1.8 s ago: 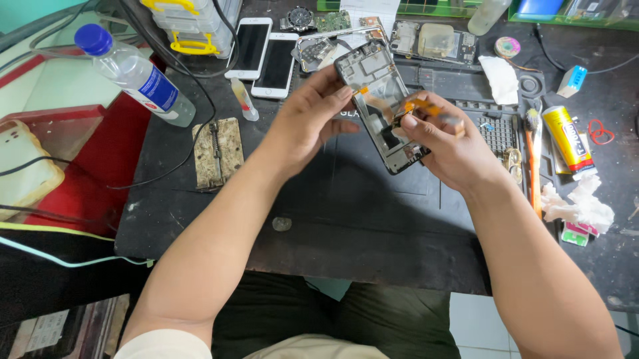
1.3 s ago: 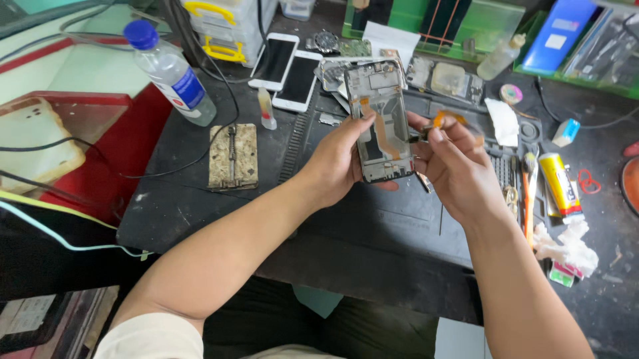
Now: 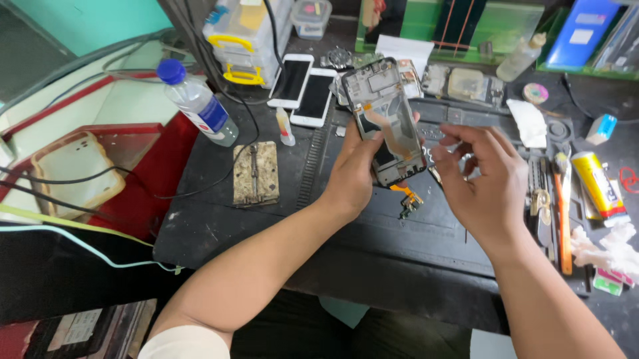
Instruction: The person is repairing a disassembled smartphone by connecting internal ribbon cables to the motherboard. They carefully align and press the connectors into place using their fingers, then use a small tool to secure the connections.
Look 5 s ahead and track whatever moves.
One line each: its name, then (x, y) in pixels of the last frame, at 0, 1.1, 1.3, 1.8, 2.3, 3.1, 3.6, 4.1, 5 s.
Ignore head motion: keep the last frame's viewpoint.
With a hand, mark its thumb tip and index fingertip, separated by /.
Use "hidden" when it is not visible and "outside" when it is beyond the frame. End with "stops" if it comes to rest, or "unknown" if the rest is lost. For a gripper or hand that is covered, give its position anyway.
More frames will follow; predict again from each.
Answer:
gray smartphone chassis: (385, 122) (380, 128) (383, 126) (382, 134) (383, 138) (380, 137) (359, 123) (359, 118) (363, 98)
small circuit board with orange ribbon cable: (408, 198) (408, 198) (408, 198) (408, 198) (408, 198) (408, 198) (408, 198) (408, 198) (464, 145)
left hand: (380, 135)/(385, 103) (364, 151)/(406, 139) (351, 149)/(408, 134) (332, 144)/(407, 125) (388, 158)/(402, 127) (366, 163)/(408, 138) (362, 127)/(389, 113) (363, 121)/(366, 95) (353, 110)/(354, 84)
right hand: (441, 151)/(445, 136) (401, 170)/(400, 164) (402, 170)/(398, 166) (416, 165)/(404, 151) (425, 160)/(424, 144) (390, 190)/(387, 179) (462, 168)/(473, 149) (409, 227)/(416, 191) (477, 159)/(478, 159)

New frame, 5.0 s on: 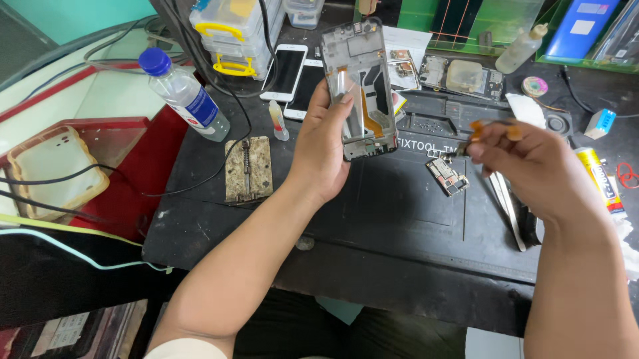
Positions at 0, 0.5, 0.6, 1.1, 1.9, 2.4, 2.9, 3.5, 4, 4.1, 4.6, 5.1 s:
gray smartphone chassis: (360, 90) (385, 120) (386, 119) (388, 121) (387, 124) (391, 129) (381, 121) (380, 116) (379, 109) stops
small circuit board with orange ribbon cable: (469, 141) (433, 159) (429, 157) (430, 150) (432, 143) (417, 157) (476, 143) (434, 151) (414, 156) (417, 152) (412, 147) (416, 141)
left hand: (350, 102)/(351, 75) (375, 124)/(381, 105) (377, 126)/(381, 106) (380, 129)/(383, 106) (376, 125)/(381, 105) (382, 131)/(388, 105) (367, 122)/(367, 99) (370, 119)/(376, 97) (372, 123)/(369, 90) (373, 124)/(369, 91) (375, 125)/(359, 87) (378, 125)/(366, 88)
right hand: (476, 153)/(477, 153) (436, 164)/(432, 161) (434, 166)/(432, 160) (435, 160)/(429, 151) (445, 151)/(459, 143) (427, 163)/(442, 154) (497, 149)/(521, 95) (457, 157)/(480, 137) (425, 162)/(441, 158) (424, 160)/(442, 158) (421, 156)/(439, 155) (422, 153)/(433, 152)

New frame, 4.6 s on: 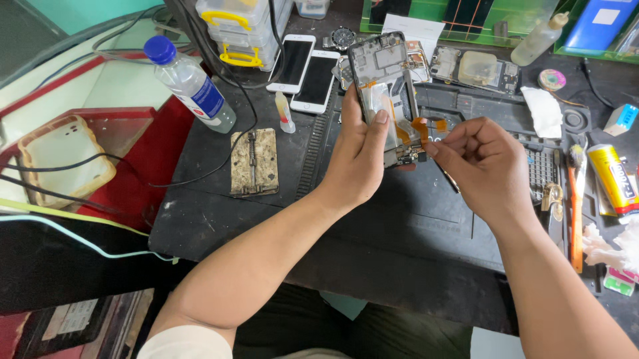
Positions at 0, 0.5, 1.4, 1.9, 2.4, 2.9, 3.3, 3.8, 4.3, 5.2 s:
gray smartphone chassis: (386, 100) (388, 100) (383, 105) (384, 104) (379, 98) (373, 101) (371, 99) (375, 99) stops
small circuit board with orange ribbon cable: (420, 141) (420, 136) (418, 131) (415, 133) (414, 130) stops
left hand: (382, 118)/(367, 79) (386, 118)/(374, 79) (382, 117)/(375, 91) (382, 115)/(361, 86) (383, 113)/(355, 86) (371, 116)/(350, 85) (369, 114)/(348, 80) (371, 119)/(357, 85) (373, 120)/(356, 80) (415, 141)/(371, 82)
right hand: (430, 151)/(448, 151) (431, 148)/(442, 147) (433, 140)/(443, 145) (433, 141)/(444, 142) (432, 140)/(436, 139) (428, 148)/(426, 139) (425, 151)/(425, 138) (433, 151)/(428, 141) (431, 151)/(430, 149) (417, 158)/(419, 149)

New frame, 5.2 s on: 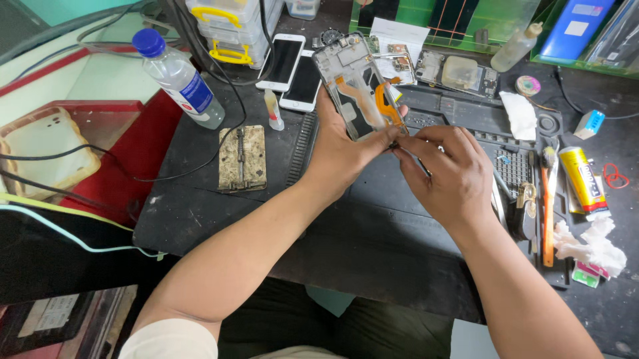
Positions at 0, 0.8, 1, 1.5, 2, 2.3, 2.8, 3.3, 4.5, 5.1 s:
gray smartphone chassis: (361, 93) (363, 97) (363, 98) (363, 99) (377, 111) (371, 106) (376, 102) (380, 95) (400, 85) (402, 82)
small circuit board with orange ribbon cable: (396, 123) (398, 128) (398, 128) (398, 130) (404, 139) (398, 139) (406, 136) (409, 136) (418, 132) (418, 128)
left hand: (399, 137)/(359, 80) (398, 137)/(351, 81) (405, 138)/(358, 79) (407, 142)/(363, 85) (391, 150)/(346, 94) (393, 147)/(330, 85) (398, 154)/(343, 79) (398, 154)/(348, 77) (400, 158)/(383, 89) (405, 148)/(389, 102)
right hand: (402, 155)/(403, 146) (407, 153)/(414, 141) (408, 155)/(410, 146) (400, 160)/(417, 142) (411, 162)/(411, 150) (401, 169)/(414, 150) (412, 166)/(428, 142) (411, 158)/(416, 147) (418, 155)/(425, 140) (413, 155)/(422, 130)

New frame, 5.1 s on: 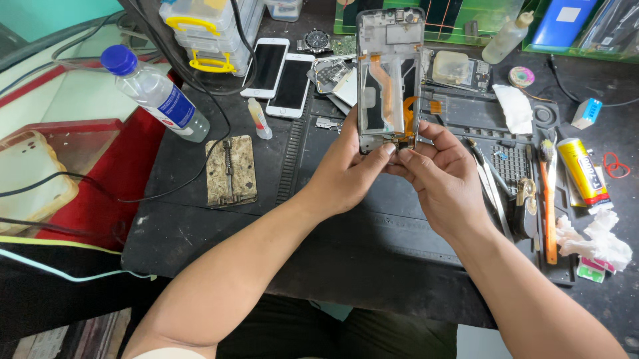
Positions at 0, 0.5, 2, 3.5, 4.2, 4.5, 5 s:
gray smartphone chassis: (388, 82) (388, 84) (431, 118) (398, 213) (392, 185) (390, 176) (381, 177)
small circuit board with orange ribbon cable: (407, 129) (408, 130) (409, 152) (376, 198) (396, 156) stops
left hand: (395, 151)/(376, 103) (394, 153)/(374, 101) (374, 135)/(383, 159) (369, 176)/(344, 185) (379, 145)/(362, 168) (387, 149)/(392, 141) (388, 149)/(395, 140)
right hand: (405, 157)/(412, 130) (409, 157)/(411, 132) (412, 170)/(399, 158) (414, 176)/(389, 150) (426, 147)/(422, 146) (428, 148)/(429, 152) (420, 148)/(415, 147)

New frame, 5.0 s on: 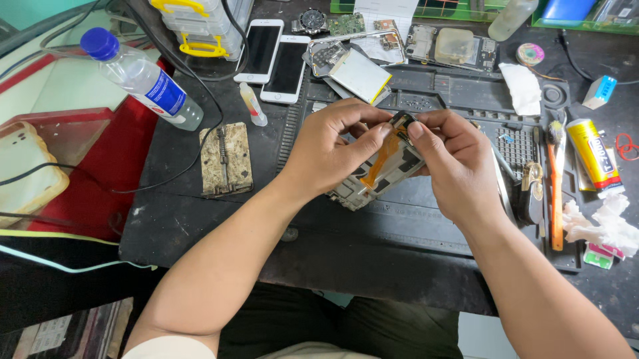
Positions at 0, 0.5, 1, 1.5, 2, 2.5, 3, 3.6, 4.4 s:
gray smartphone chassis: (379, 163) (394, 156) (390, 158) (394, 157) (389, 175) (412, 148) (418, 142) (393, 166) (380, 178)
small circuit board with orange ribbon cable: (392, 141) (407, 134) (407, 137) (403, 136) (406, 143) (431, 122) (440, 116) (408, 139) (394, 149)
left hand: (386, 133)/(393, 123) (391, 135)/(397, 125) (394, 137)/(397, 129) (389, 137)/(379, 135) (389, 131)/(380, 154) (378, 140)/(367, 158) (385, 145)/(382, 145) (394, 142)/(391, 145) (386, 137)/(389, 137)
right hand: (421, 131)/(415, 130) (437, 124)/(434, 126) (434, 124)/(433, 126) (430, 124)/(428, 127) (431, 130)/(424, 131) (461, 112)/(461, 123) (470, 106)/(471, 117) (432, 124)/(433, 136) (416, 134)/(414, 134)

